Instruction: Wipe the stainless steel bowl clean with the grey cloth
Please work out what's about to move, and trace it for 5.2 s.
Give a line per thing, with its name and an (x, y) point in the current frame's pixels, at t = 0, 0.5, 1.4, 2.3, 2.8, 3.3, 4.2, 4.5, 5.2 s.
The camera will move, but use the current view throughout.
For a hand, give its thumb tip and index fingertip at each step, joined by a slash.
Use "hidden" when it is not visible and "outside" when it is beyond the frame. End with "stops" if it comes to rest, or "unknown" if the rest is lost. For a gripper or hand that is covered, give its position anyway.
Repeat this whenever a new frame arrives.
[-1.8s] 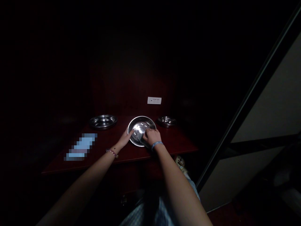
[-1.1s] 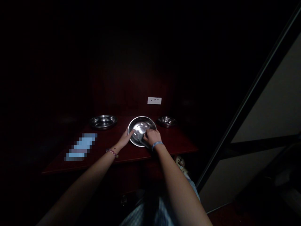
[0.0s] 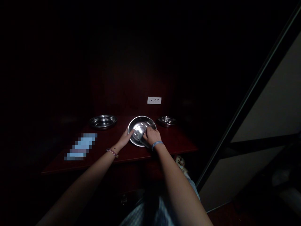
grey cloth: (144, 139) (144, 139) (144, 139) (144, 139) (147, 147) (146, 147) (145, 145) (145, 145) (145, 143)
right hand: (145, 133)/(146, 130) (145, 133)/(145, 130) (146, 133)/(145, 130) (142, 132)/(143, 130) (137, 136)/(139, 141) (137, 136)/(139, 141) (141, 127)/(138, 134) (142, 124)/(144, 132) (144, 129)/(145, 132)

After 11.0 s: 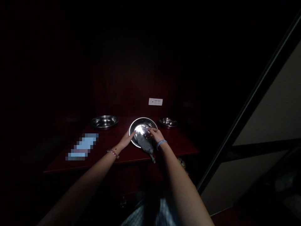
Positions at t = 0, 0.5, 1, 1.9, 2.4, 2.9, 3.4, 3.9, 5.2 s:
right hand: (146, 128)/(148, 131) (148, 127)/(150, 131) (145, 130)/(146, 133) (145, 133)/(147, 137) (143, 137)/(143, 140) (141, 140)/(143, 142) (140, 143)/(140, 138) (146, 143)/(142, 139) (140, 143)/(140, 140)

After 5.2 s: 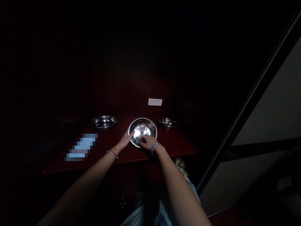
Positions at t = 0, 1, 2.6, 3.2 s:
grey cloth: (142, 141) (139, 142) (141, 144) (136, 140)
right hand: (140, 143)/(139, 140) (136, 157)/(135, 141) (141, 155)/(140, 141) (130, 150)/(133, 140)

